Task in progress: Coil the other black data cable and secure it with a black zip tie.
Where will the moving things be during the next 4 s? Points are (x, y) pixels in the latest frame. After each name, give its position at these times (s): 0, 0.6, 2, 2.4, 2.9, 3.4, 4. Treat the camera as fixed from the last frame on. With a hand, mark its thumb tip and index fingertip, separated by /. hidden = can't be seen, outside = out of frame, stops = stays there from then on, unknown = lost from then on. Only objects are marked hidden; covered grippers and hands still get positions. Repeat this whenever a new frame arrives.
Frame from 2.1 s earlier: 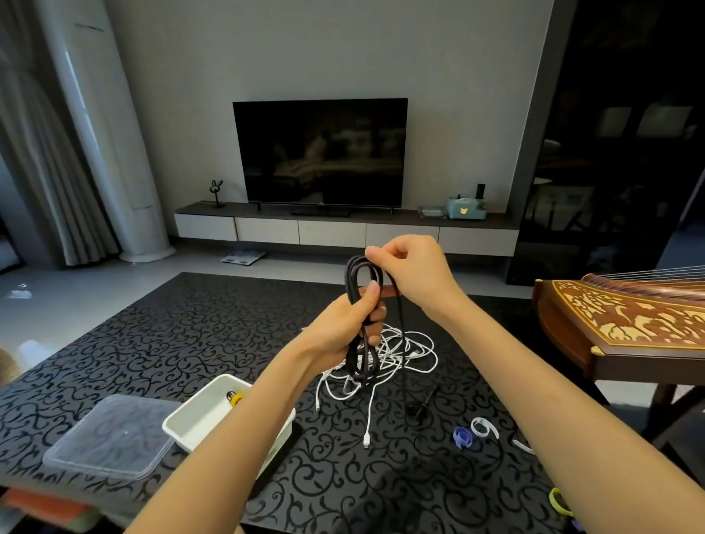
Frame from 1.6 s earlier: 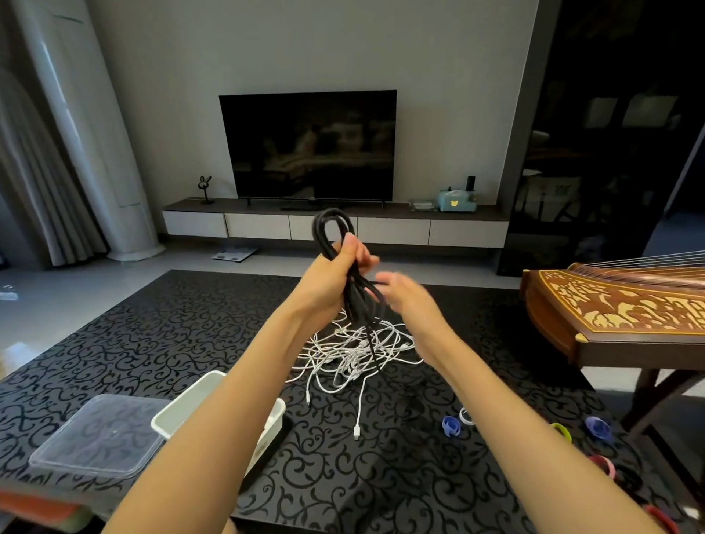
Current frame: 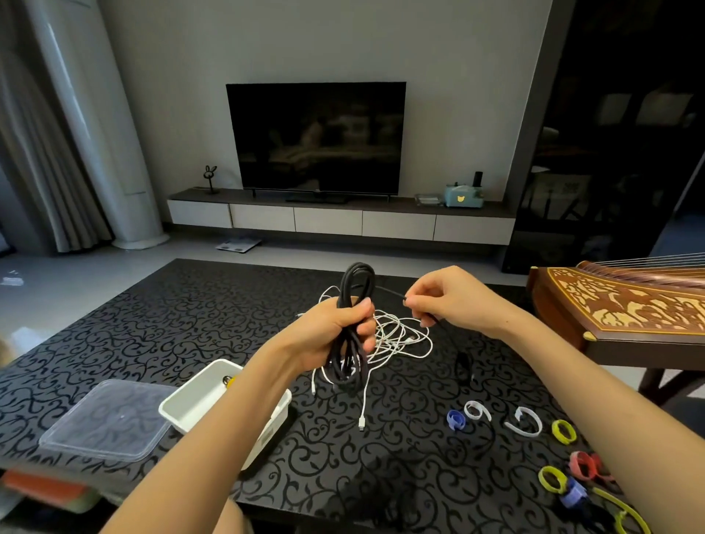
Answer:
black data cable: (351, 328) (380, 324) (378, 330) (382, 333) (380, 338) (393, 344) (423, 321)
left hand: (378, 303)/(364, 317) (390, 279)/(407, 313) (399, 289)/(383, 317) (394, 288)/(381, 324) (395, 294)/(383, 335) (414, 299)/(397, 339) (438, 301)/(435, 320)
right hand: (406, 300)/(407, 310) (393, 280)/(386, 288) (408, 380)/(407, 366) (420, 397)/(409, 358) (425, 380)/(418, 373) (440, 357)/(431, 367) (460, 313)/(454, 332)

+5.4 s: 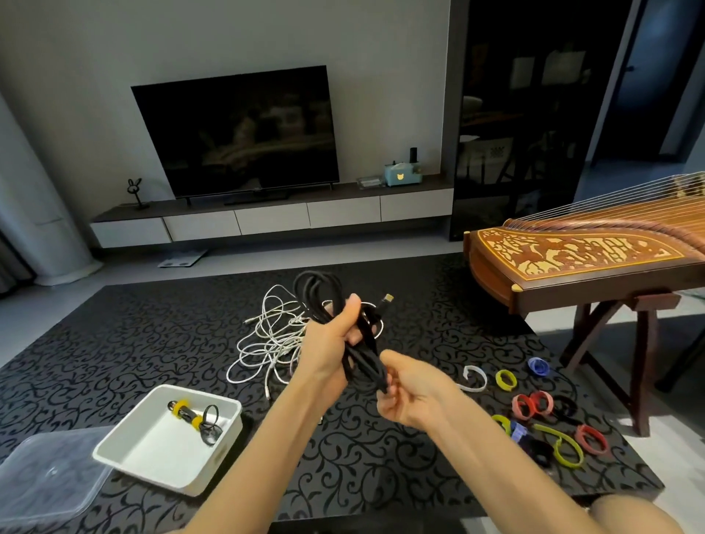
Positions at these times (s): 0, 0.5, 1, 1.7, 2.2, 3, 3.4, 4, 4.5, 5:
black data cable: (346, 329) (349, 339) (350, 336) (338, 322) (339, 326) (340, 338) (340, 342) (327, 331) (359, 371) (391, 379)
left hand: (359, 297)/(353, 321) (372, 309)/(374, 324) (362, 299)/(367, 321) (315, 274)/(338, 296) (331, 278)/(345, 297) (351, 279)/(354, 303) (355, 281)/(357, 308) (343, 307)/(354, 335) (372, 350)/(370, 354) (397, 407)/(378, 332)
right hand: (372, 365)/(388, 370) (388, 335)/(385, 350) (389, 357)/(395, 382) (355, 360)/(352, 343) (359, 371)/(359, 335) (385, 350)/(363, 385) (383, 373)/(375, 397) (378, 345)/(384, 355) (382, 358)/(394, 372) (391, 331)/(396, 362)

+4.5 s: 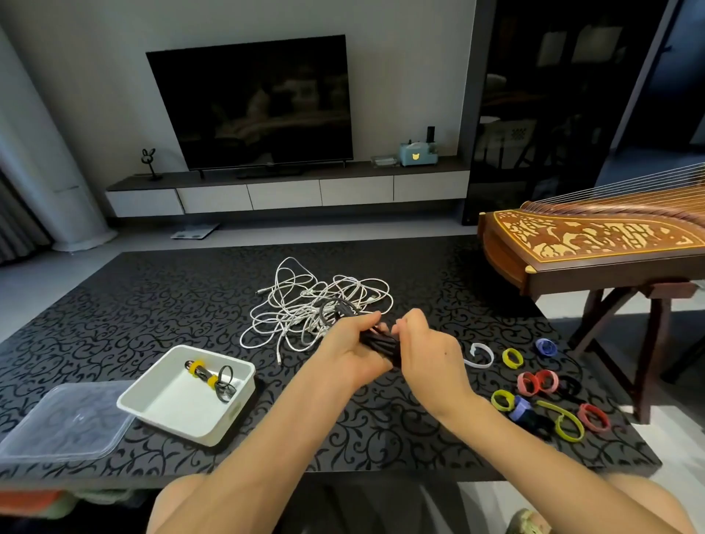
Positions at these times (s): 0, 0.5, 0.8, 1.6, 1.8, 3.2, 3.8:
black data cable: (372, 337) (404, 344) (402, 354) (387, 388) (395, 391) (383, 366) (427, 375)
left hand: (385, 318)/(384, 321) (409, 370)/(393, 299) (419, 367)/(405, 324) (401, 390)/(376, 409) (397, 371)/(384, 409) (388, 323)/(389, 335) (453, 372)/(443, 369)
right hand: (395, 326)/(406, 339) (406, 299)/(409, 328) (408, 312)/(418, 342) (377, 347)/(396, 369) (404, 367)/(404, 381) (433, 374)/(417, 378) (518, 419)/(509, 390)

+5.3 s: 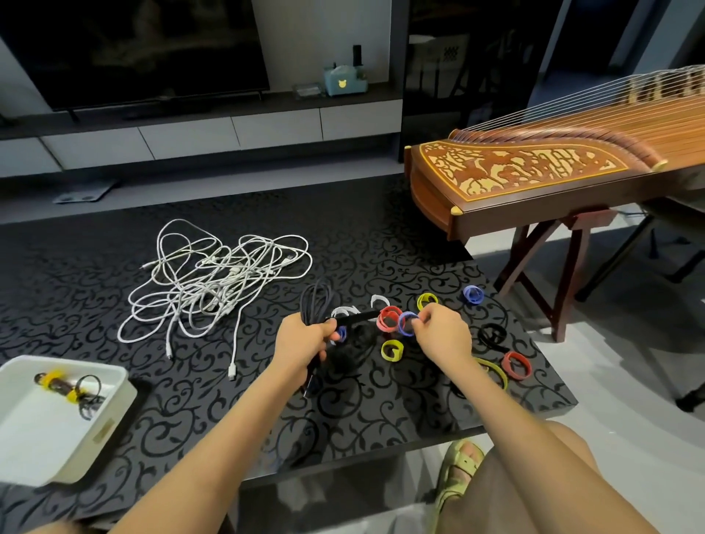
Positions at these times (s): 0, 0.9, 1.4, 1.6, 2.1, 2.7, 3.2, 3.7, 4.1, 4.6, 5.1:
black data cable: (315, 334) (313, 329) (306, 334) (303, 336) (272, 341) (296, 353) (296, 331) (307, 324) (313, 309) (326, 313) (339, 318)
black hook-and-loop tie: (355, 318) (355, 308) (354, 315) (355, 315) (334, 307) (361, 325) (336, 320) (339, 316) (338, 320) (346, 328) (346, 341)
red hook-and-loop tie: (389, 319) (392, 294) (389, 305) (400, 304) (419, 298) (347, 344) stops
red hook-and-loop tie: (392, 316) (431, 317) stops
left hand: (331, 323)/(331, 326) (330, 320)/(330, 323) (325, 325)/(325, 329) (324, 328)/(325, 330) (297, 327)/(294, 331) (334, 340)/(337, 336) (333, 317)/(331, 323) (333, 312)/(332, 332) (332, 308)/(324, 332) (339, 325)/(336, 336) (335, 342)/(335, 346)
right hand: (415, 316)/(421, 322) (372, 319)/(377, 341) (391, 290)/(383, 314) (410, 293)/(404, 310) (416, 295)/(429, 311) (369, 307)/(361, 315) (342, 310)/(335, 334) (344, 328)/(343, 349) (347, 329)/(335, 344) (353, 319)/(347, 336) (350, 338)/(342, 348)

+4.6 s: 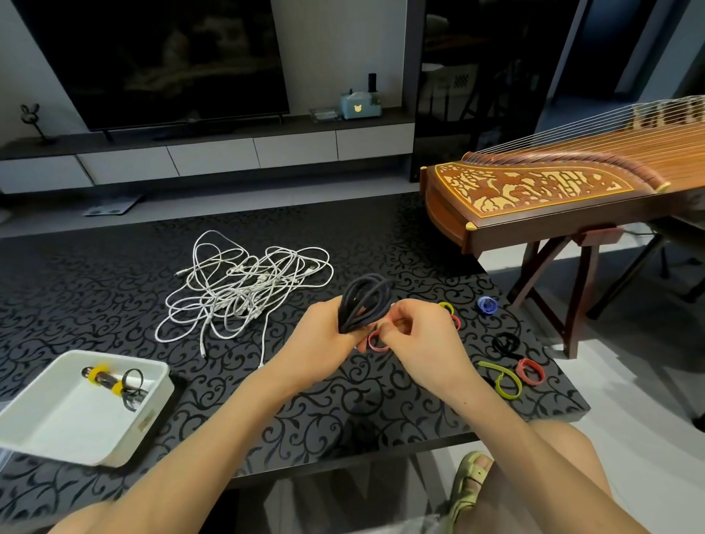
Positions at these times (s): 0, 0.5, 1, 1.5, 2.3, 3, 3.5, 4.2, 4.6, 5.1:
black data cable: (359, 312) (371, 317) (308, 299) (202, 313) (279, 339) (279, 346) (282, 357) (281, 319) (327, 365) (341, 373)
black hook-and-loop tie: (377, 326) (377, 338) (348, 314) (243, 329) (334, 299) (311, 317) (304, 317) (311, 345) (340, 327) (352, 337)
black hook-and-loop tie: hidden hidden (410, 315) (417, 330) hidden hidden hidden hidden hidden hidden
left hand: (369, 323)/(369, 331) (366, 338)/(367, 341) (319, 315)/(302, 318) (227, 306)/(211, 323) (305, 331)/(298, 338) (279, 291)/(309, 337) (289, 321)/(303, 338) (268, 285)/(261, 317) (339, 324)/(337, 348) (352, 324)/(345, 364)
right hand: (382, 318)/(378, 333) (379, 336)/(372, 344) (446, 320)/(454, 333) (449, 331)/(456, 337) (337, 280)/(327, 285) (319, 317)/(309, 324) (293, 320)/(294, 339) (334, 356)/(330, 363) (348, 310)/(331, 317) (354, 296)/(351, 312)

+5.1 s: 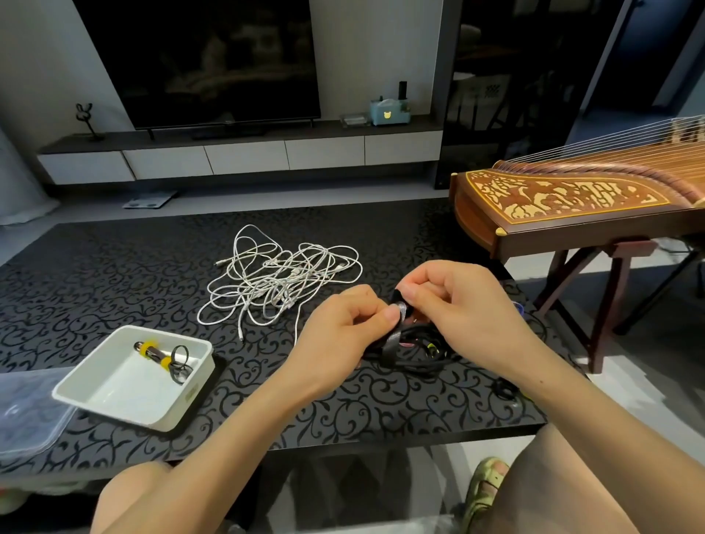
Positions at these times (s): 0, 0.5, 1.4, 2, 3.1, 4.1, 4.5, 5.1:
black data cable: (386, 350) (384, 353) (380, 358) (403, 315) (380, 338) (385, 308) (391, 301) (392, 281)
black hook-and-loop tie: (397, 319) (397, 324) (398, 318) (403, 281) (390, 328) (399, 320) (406, 304) (386, 278)
left hand: (397, 308)/(390, 342) (398, 309)/(375, 346) (392, 340)/(380, 356) (392, 303)/(380, 312) (379, 316)/(398, 321) (389, 304)/(393, 292) (393, 308)/(390, 291) (386, 278)/(385, 290)
right hand: (400, 283)/(397, 297) (409, 274)/(391, 293) (403, 268)/(406, 259) (401, 268)/(404, 261) (413, 319)/(416, 313) (402, 339)/(390, 320) (407, 325)/(394, 311) (387, 289)/(380, 302)

